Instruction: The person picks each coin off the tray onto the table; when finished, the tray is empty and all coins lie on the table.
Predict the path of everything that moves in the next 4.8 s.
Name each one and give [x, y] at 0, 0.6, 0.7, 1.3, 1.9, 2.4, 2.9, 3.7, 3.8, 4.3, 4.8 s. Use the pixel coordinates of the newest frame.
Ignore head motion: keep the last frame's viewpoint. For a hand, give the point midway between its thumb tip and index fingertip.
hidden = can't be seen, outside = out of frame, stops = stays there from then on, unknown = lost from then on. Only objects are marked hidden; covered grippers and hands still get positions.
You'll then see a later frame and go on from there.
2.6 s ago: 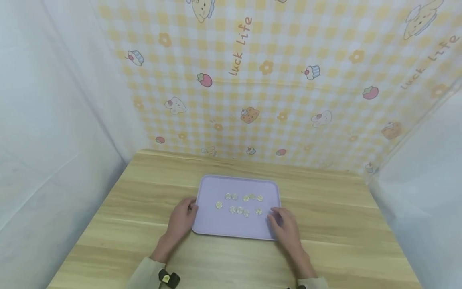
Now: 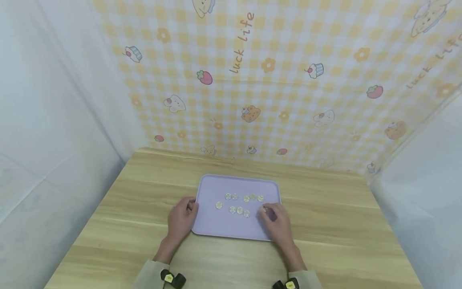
small metal coin: [262, 208] [288, 201] [291, 199] [298, 195] stops
right hand: [259, 212] [288, 202] [290, 202] [297, 195] [298, 195] [288, 197] [266, 202] stops

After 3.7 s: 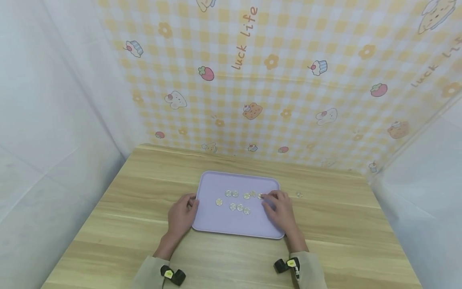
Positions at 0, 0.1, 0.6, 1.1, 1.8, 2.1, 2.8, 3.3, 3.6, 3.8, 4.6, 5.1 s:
small metal coin: [261, 196] [261, 197] [264, 199] [266, 200] [266, 199] [266, 198] [280, 191] [284, 193] stops
right hand: [261, 201] [261, 202] [262, 201] [264, 202] [261, 201] [262, 200] [277, 193] [282, 192] stops

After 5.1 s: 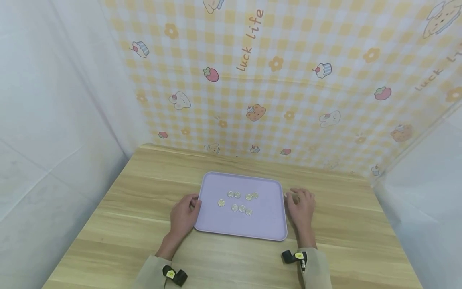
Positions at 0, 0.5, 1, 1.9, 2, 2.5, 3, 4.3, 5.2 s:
right hand: [288, 193] [282, 196] [278, 198] [257, 209] [253, 212] [242, 215] [246, 213] [250, 215] [245, 213]

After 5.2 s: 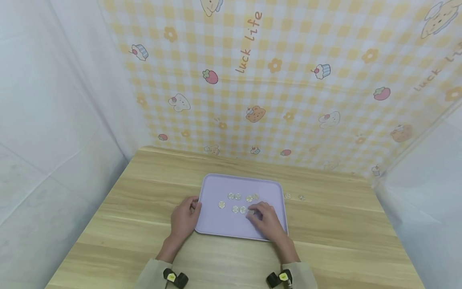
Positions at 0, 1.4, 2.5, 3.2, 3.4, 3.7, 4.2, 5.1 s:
small metal coin: [250, 211] [271, 200] [302, 199] [312, 200] [313, 200] [312, 199] [313, 200] hidden
right hand: [245, 214] [267, 202] [300, 198] [314, 199] [314, 200] [313, 199] [313, 200] [310, 198]

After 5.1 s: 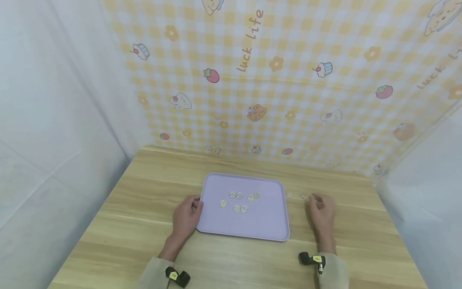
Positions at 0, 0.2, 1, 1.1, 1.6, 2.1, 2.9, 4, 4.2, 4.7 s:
small metal coin: [244, 209] [244, 209] [244, 209] [244, 209] [244, 209] [244, 209] [245, 208] [243, 209] [245, 208] [261, 198]
right hand: [311, 197] [303, 199] [272, 202] [268, 203] [249, 209] [243, 211] [242, 212] [238, 215] [240, 213] [258, 203]

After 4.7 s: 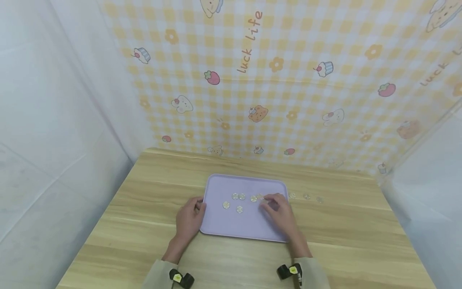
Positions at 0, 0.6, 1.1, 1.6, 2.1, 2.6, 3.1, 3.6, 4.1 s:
small metal coin: [263, 199] [285, 198] [298, 195] [325, 199] [332, 201] stops
right hand: [261, 204] [285, 199] [297, 197] [327, 198] [335, 201] [333, 202] [341, 200] [335, 198] [319, 197]

